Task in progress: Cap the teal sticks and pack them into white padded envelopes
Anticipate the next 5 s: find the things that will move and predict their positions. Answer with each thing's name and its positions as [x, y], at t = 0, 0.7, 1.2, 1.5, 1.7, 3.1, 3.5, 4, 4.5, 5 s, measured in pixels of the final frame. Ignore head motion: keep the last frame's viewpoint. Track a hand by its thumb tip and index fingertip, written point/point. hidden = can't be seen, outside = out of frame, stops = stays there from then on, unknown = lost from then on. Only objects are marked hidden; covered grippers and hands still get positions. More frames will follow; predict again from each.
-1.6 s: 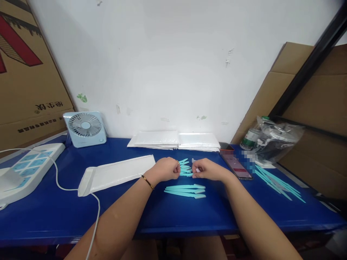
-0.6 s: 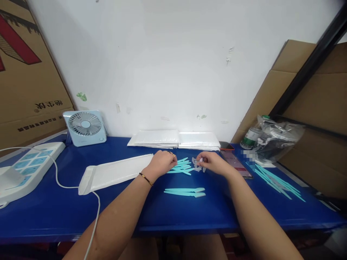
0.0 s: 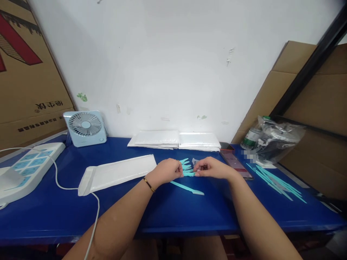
teal stick: [187, 188] [186, 180] [183, 165] [182, 153] [180, 155] [185, 192] stops
teal stick: hidden hidden hidden hidden hidden [180, 161] [181, 159] [183, 165] [183, 181] [183, 181]
clear plastic cap: hidden hidden [194, 161] [198, 153] [196, 153] [198, 186] stops
left hand: [183, 177]/[181, 177] [184, 181]/[181, 180] [182, 167]/[180, 168] [180, 155]/[178, 159] [179, 157]/[177, 157] [177, 163]/[176, 164] [176, 161]/[175, 162] [181, 169]/[179, 170] [176, 170]/[176, 170] [180, 161]/[178, 162]
right hand: [196, 174]/[196, 174] [198, 163]/[195, 163] [199, 163]/[196, 161] [202, 151]/[202, 154] [200, 151]/[199, 154] [199, 164]/[198, 164] [201, 152]/[201, 156] [195, 161]/[194, 164] [204, 173]/[204, 172] [199, 153]/[200, 152]

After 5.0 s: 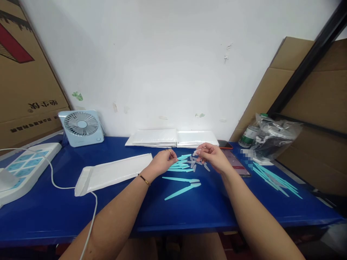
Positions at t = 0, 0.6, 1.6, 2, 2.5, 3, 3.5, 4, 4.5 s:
teal stick: [181, 158] [181, 157] [184, 161] [182, 170] [182, 172] [179, 175] [179, 175] [179, 175] hidden
left hand: [178, 159]/[176, 161] [178, 160]/[176, 161] [182, 165]/[179, 166] [176, 169]/[177, 171] [176, 170]/[176, 172] [175, 165]/[175, 163] [174, 160]/[173, 161] [175, 160]/[173, 160] [173, 165]/[174, 163]
right hand: [197, 152]/[198, 150] [197, 155]/[196, 153] [195, 162]/[192, 158] [198, 170]/[196, 169] [195, 173]/[195, 172] [195, 161]/[192, 160] [193, 161]/[194, 162] [193, 159]/[193, 160] [197, 167]/[193, 165]

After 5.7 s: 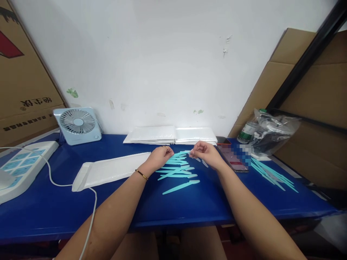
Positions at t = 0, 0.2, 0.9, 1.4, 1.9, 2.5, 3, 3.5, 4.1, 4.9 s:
left hand: [174, 153]/[172, 157] [176, 158]/[175, 160] [171, 162]/[170, 163] [171, 158]/[169, 162] [173, 157]/[171, 160] [172, 159]/[172, 156] [169, 154]/[170, 157] [171, 155]/[171, 156] [176, 160]/[176, 159] [171, 151]/[171, 154]
right hand: [192, 152]/[195, 151] [191, 155]/[193, 154] [200, 166]/[198, 165] [198, 166]/[197, 165] [193, 159]/[191, 159] [193, 161]/[190, 159] [193, 154]/[194, 154] [193, 154]/[195, 152] [194, 158]/[193, 155] [198, 151]/[198, 151]

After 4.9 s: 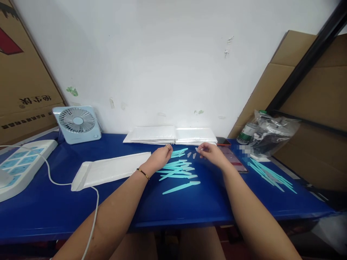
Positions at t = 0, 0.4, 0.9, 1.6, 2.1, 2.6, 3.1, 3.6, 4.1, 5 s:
left hand: [171, 151]/[172, 154] [172, 151]/[172, 154] [175, 154]/[175, 157] [170, 158]/[170, 158] [170, 161]/[170, 162] [170, 156]/[170, 158] [168, 156]/[170, 157] [173, 158]/[172, 158] [180, 162]/[178, 155] [172, 158]/[179, 159]
right hand: [198, 152]/[199, 151] [197, 147]/[196, 146] [190, 153]/[189, 155] [194, 155]/[194, 154] [197, 157]/[195, 156] [195, 153]/[197, 153] [195, 154]/[195, 154] [192, 158]/[190, 156] [191, 152]/[188, 152] [192, 152]/[188, 152]

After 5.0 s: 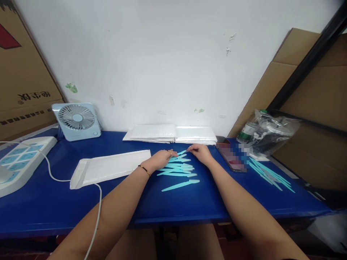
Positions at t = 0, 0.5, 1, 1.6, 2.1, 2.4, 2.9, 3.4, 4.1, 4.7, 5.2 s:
white padded envelope: [110, 168] [110, 168] [110, 168] [110, 168] [110, 168] [110, 168] [110, 168] [110, 168] [111, 167] [152, 191] [158, 183]
bunch of capped teal sticks: hidden hidden hidden [183, 173] [185, 178] [191, 160] [190, 175] [185, 177] [192, 164] [201, 164] [199, 171]
left hand: [172, 156]/[179, 157] [171, 156]/[179, 157] [170, 157]/[179, 157] [179, 183]/[177, 167] [181, 184]/[180, 176] [192, 168]/[190, 163] [190, 183]/[186, 179] [180, 185]/[175, 182] [140, 172]/[148, 166] [163, 184]/[149, 161] [168, 198]/[171, 159]
right hand: [191, 150]/[187, 151] [195, 149]/[191, 145] [187, 151]/[185, 146] [186, 184]/[180, 166] [191, 184]/[188, 176] [194, 162]/[188, 147] [187, 184]/[177, 158] [193, 180]/[192, 177] [193, 168]/[198, 167] [203, 168]/[205, 167] [207, 172]/[206, 169]

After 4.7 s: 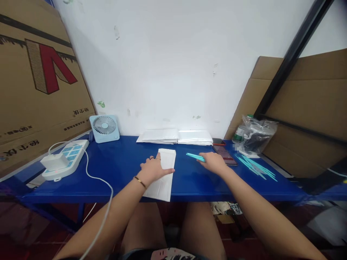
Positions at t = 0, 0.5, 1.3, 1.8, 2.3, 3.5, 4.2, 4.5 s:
white padded envelope: [161, 174] [165, 169] [176, 149] [177, 142] [183, 170] [180, 166] [198, 143] [198, 130]
bunch of capped teal sticks: [197, 157] [197, 163] [187, 132] hidden hidden hidden hidden hidden
left hand: [169, 170]/[158, 156] [173, 181]/[174, 154] [183, 153]/[176, 133] [175, 147]/[185, 134] [182, 202]/[180, 192] [186, 192]/[180, 185] [172, 157]/[173, 160] [169, 157]/[169, 163]
right hand: [198, 160]/[201, 160] [202, 164]/[202, 162] [185, 122]/[184, 127] [189, 145]/[190, 145] [197, 193]/[195, 191] [188, 185]/[191, 187] [216, 139]/[214, 141] [211, 125]/[213, 128]

